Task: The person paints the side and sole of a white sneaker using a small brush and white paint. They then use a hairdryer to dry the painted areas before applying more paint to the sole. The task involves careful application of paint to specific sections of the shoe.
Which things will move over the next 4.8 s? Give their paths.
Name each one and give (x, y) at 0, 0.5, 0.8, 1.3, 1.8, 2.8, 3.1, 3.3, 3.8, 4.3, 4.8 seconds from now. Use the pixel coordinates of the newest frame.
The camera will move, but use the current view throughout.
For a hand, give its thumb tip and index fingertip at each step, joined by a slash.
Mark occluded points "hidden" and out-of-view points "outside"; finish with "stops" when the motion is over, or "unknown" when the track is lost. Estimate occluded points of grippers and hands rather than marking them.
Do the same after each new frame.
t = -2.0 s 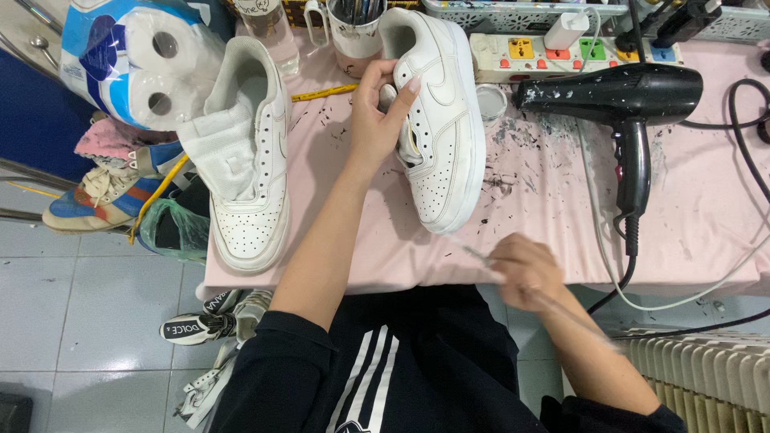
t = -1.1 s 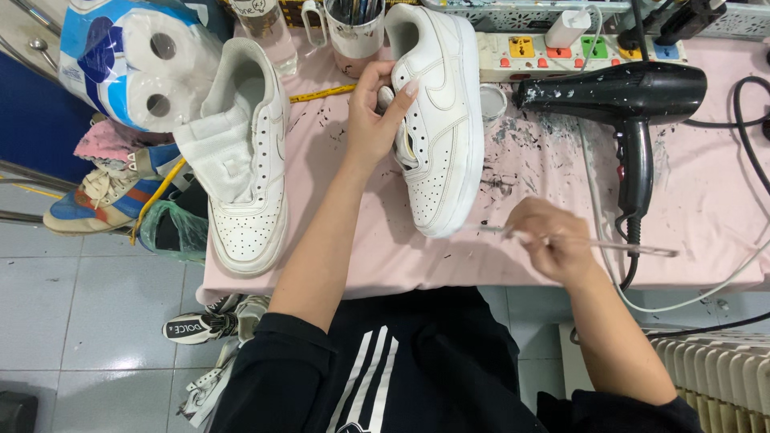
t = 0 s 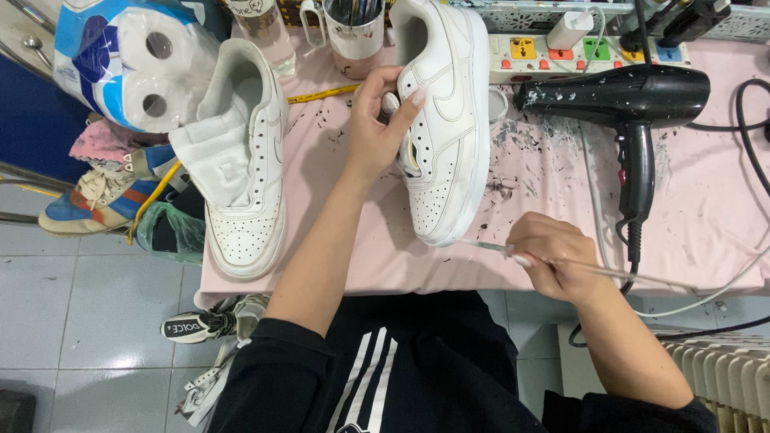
thin paintbrush: (573, 266) (546, 273) (580, 232) (541, 293) (586, 231) (593, 56) (564, 74) (558, 72) (571, 81) (648, 115) (603, 191)
small jar of white paint: (496, 106) (496, 106) (496, 106) (496, 106) (496, 106) (496, 106) (496, 106) (496, 106) (511, 91) (517, 88) (517, 88)
right hand: (511, 249)/(518, 248) (496, 234)/(512, 240) (523, 212)/(522, 222) (498, 258)/(507, 261) (534, 214)/(530, 222) (555, 61)/(564, 70) (514, 85)/(525, 83) (510, 85)/(520, 84) (545, 75)/(552, 78) (618, 110)/(610, 128) (550, 158)/(558, 160)

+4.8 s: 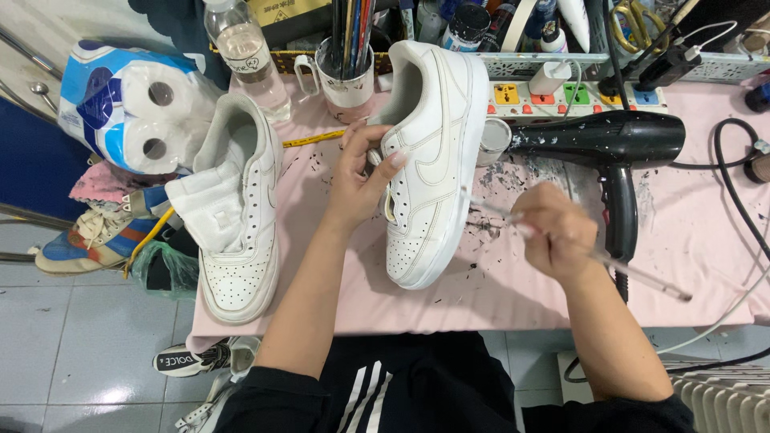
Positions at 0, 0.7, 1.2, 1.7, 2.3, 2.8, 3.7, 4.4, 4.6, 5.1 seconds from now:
white sneaker: (436, 164) (435, 166) (436, 165) (434, 167) (436, 168) (436, 168) (429, 178) (426, 179) stops
thin paintbrush: (575, 247) (578, 263) (559, 257) (581, 237) (588, 233) (550, 106) (615, 139) (571, 230) (582, 198) (567, 245)
left hand: (402, 159)/(397, 136) (403, 161)/(396, 138) (402, 159)/(396, 135) (401, 162)/(394, 137) (400, 162)/(397, 138) (398, 155)/(394, 135) (409, 171)/(407, 150) stops
right hand: (525, 213)/(532, 215) (520, 251)/(521, 247) (522, 215)/(524, 223) (522, 229)/(527, 229) (534, 206)/(533, 212) (515, 117)/(529, 118) (593, 134)/(594, 144) (517, 213)/(528, 211) (536, 188)/(541, 190) (514, 228)/(523, 226)

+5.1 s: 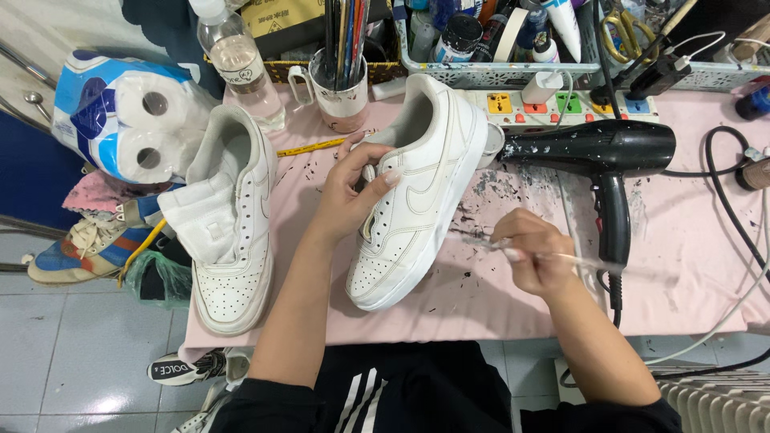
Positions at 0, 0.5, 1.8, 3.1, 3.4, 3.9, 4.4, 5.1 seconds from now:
thin paintbrush: (558, 257) (589, 182) (545, 114) (622, 177) (595, 179) (599, 185) (592, 185) (592, 181)
right hand: (506, 240)/(515, 238) (549, 153)/(558, 158) (508, 121)/(519, 122) (611, 152)/(604, 155) (575, 152)/(569, 154) (572, 157)/(560, 161) (569, 159)/(560, 162) (578, 159)/(568, 159)

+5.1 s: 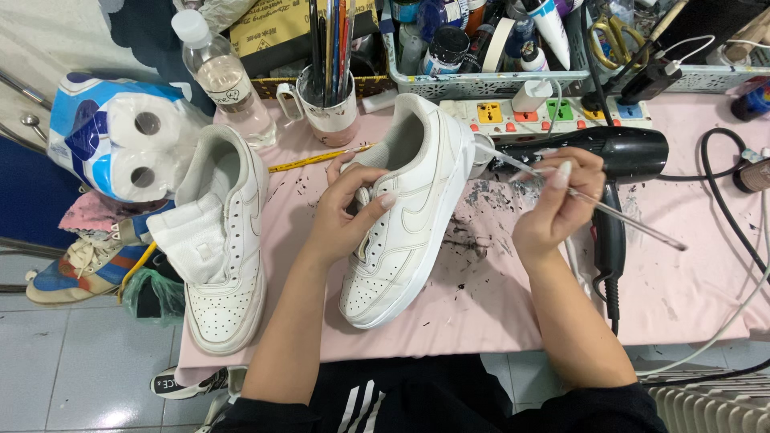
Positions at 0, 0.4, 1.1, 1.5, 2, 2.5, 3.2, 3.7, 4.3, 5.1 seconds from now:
thin paintbrush: (577, 195) (582, 200) (570, 182) (574, 166) (591, 165) (573, 160) (570, 90) (591, 82) (576, 91) (592, 88)
right hand: (563, 173)/(553, 173) (557, 181)/(549, 183) (551, 164)/(545, 169) (554, 146)/(543, 153) (559, 140)/(550, 147) (548, 138)/(539, 149) (533, 82)/(527, 103) (542, 80)/(535, 101) (530, 86)/(525, 104) (549, 77)/(542, 101)

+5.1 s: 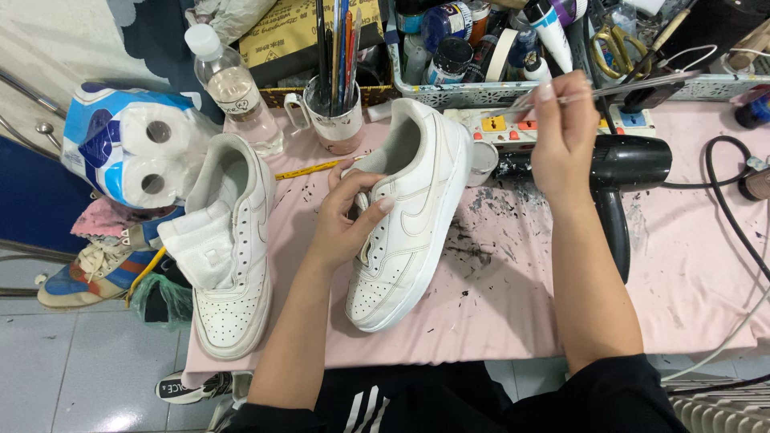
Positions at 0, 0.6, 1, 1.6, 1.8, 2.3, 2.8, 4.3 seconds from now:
white sneaker: (410, 215) (415, 205) (422, 207) (406, 200) (403, 202) (403, 204) (399, 198) (395, 191)
thin paintbrush: (590, 95) (633, 97) (633, 118) (610, 135) (600, 145) (594, 158) (612, 98) (575, 185)
left hand: (390, 203)/(387, 185) (383, 210)/(376, 189) (387, 226)/(384, 206) (366, 199)/(361, 179) (363, 197)/(358, 176) (359, 192)/(352, 175) (349, 183)/(344, 165) (349, 182)/(343, 164)
right hand: (547, 85)/(540, 108) (640, 72)/(621, 95) (582, 94)/(577, 111) (564, 107)/(558, 124) (544, 123)/(543, 138) (532, 127)/(535, 151) (593, 77)/(595, 96) (557, 169)/(555, 188)

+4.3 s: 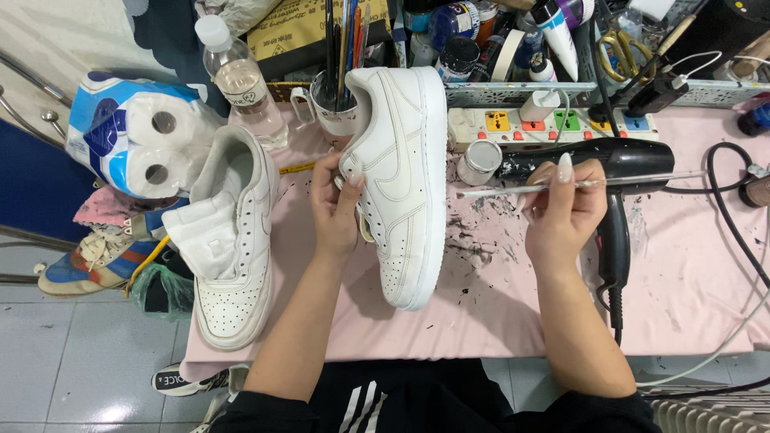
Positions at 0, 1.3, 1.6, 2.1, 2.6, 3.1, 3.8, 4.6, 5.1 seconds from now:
thin paintbrush: (582, 184) (565, 190) (567, 189) (574, 198) (555, 239) (562, 194) (576, 167) (608, 177) (536, 146)
left hand: (357, 176)/(351, 159) (368, 182)/(359, 166) (370, 183)/(361, 170) (368, 182)/(358, 167) (366, 181)/(355, 169) (366, 185)/(357, 170) (373, 190)/(367, 173) (357, 178)/(353, 162) (354, 173)/(351, 157)
right hand: (565, 167)/(561, 186) (548, 166)/(551, 184) (544, 168)/(550, 182) (550, 178)/(551, 192) (523, 200)/(527, 219) (520, 158)/(523, 181) (529, 135)/(533, 167) (586, 142)/(575, 166) (500, 141)/(515, 155)

